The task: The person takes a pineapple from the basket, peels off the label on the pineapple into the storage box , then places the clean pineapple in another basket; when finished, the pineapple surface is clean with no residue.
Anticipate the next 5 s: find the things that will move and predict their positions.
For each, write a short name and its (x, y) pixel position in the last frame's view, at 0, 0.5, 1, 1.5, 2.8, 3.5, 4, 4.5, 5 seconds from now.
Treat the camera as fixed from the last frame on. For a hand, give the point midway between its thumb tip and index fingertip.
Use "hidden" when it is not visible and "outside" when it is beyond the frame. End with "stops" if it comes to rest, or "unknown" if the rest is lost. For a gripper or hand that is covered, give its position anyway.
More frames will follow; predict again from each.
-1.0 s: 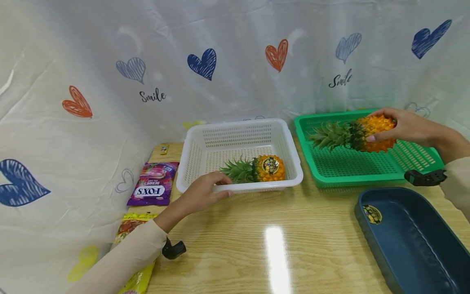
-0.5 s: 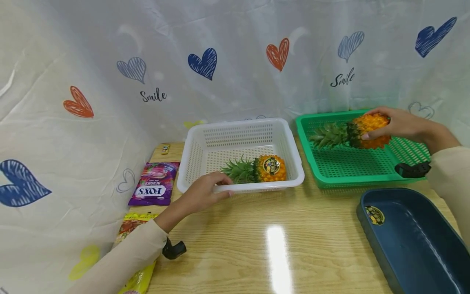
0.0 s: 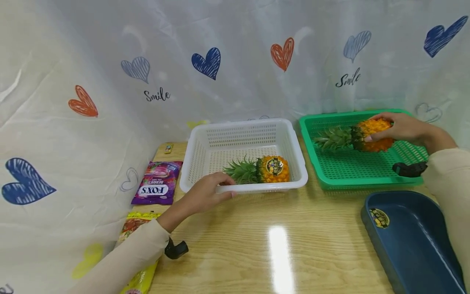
small orange pineapple: (362, 136) (357, 136) (354, 138) (354, 141) stops
left hand: (234, 191) (235, 191) (235, 191) (235, 192) (235, 192) (235, 192) (234, 192) (234, 192) (215, 173)
right hand: (368, 129) (363, 130) (361, 132) (363, 135) (368, 127) (345, 120) (304, 137) (267, 154) (260, 159)

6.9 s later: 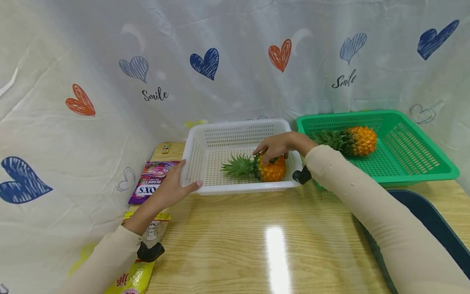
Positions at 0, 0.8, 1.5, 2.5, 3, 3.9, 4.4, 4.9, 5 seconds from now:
small orange pineapple: (261, 167) (260, 167) (260, 167) (260, 167) (258, 166) (257, 148) (266, 152) (270, 169) (271, 174)
round black and yellow label: (272, 160) (265, 155) (264, 154) (261, 154) (259, 153) (267, 139) (279, 142) (285, 160) (287, 166)
right hand: (255, 160) (258, 162) (259, 162) (256, 163) (254, 161) (254, 146) (264, 149) (268, 167) (270, 171)

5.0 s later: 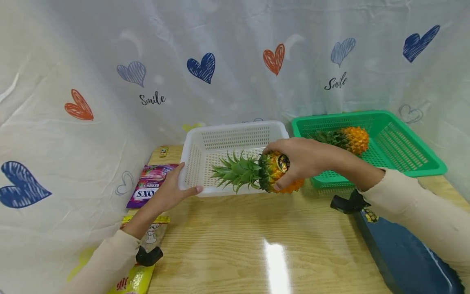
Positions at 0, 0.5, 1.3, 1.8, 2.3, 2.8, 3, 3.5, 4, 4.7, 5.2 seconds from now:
small orange pineapple: (268, 172) (273, 203) (277, 220) (276, 217) stops
round black and yellow label: (283, 163) (290, 195) (292, 215) stops
left hand: (194, 174) (194, 173) (194, 173) (194, 174) (195, 174) (181, 166) (188, 167) (224, 188) (251, 201) (265, 209) (269, 215)
right hand: (267, 170) (273, 199) (277, 220) stops

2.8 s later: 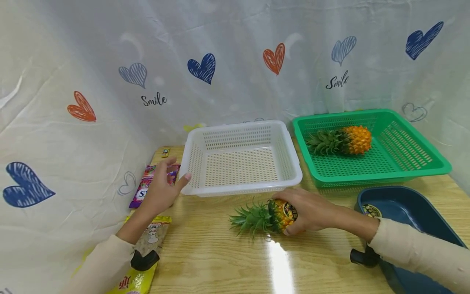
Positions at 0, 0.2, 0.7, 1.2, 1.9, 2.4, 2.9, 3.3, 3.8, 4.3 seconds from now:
left hand: (182, 166) (189, 167) (225, 188) (252, 201) (265, 209) (270, 215) (268, 219) stops
right hand: (277, 215) (277, 215) (276, 215) (277, 215) (278, 216) (277, 217) (276, 217) (277, 216) (285, 205) (285, 206)

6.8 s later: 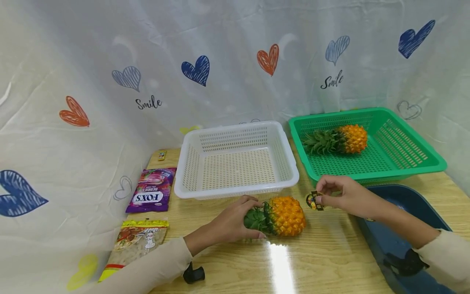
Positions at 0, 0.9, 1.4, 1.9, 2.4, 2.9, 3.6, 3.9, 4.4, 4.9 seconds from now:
round black and yellow label: (315, 201) (365, 207) (378, 219) (385, 234) (385, 239) stops
right hand: (316, 199) (368, 203) (383, 215) (387, 229) (383, 232) (383, 218) (343, 203) (313, 205) (293, 208) (281, 209)

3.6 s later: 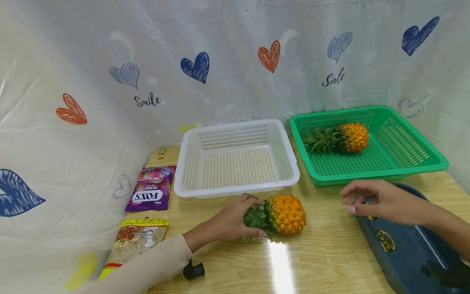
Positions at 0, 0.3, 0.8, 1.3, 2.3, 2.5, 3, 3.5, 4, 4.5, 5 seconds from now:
small orange pineapple: (275, 216) (275, 215) (275, 215) (275, 214) (275, 213) (274, 213) (275, 215) (283, 220) (300, 224) (317, 213) (332, 185)
left hand: (264, 219) (263, 219) (263, 219) (263, 218) (263, 219) (263, 219) (264, 220) (261, 225) (247, 212) (229, 194) (223, 194)
right hand: (345, 202) (315, 205) (294, 207) (282, 208) (272, 211) (273, 211) (273, 214) (282, 217) (303, 219) (320, 206) (333, 180)

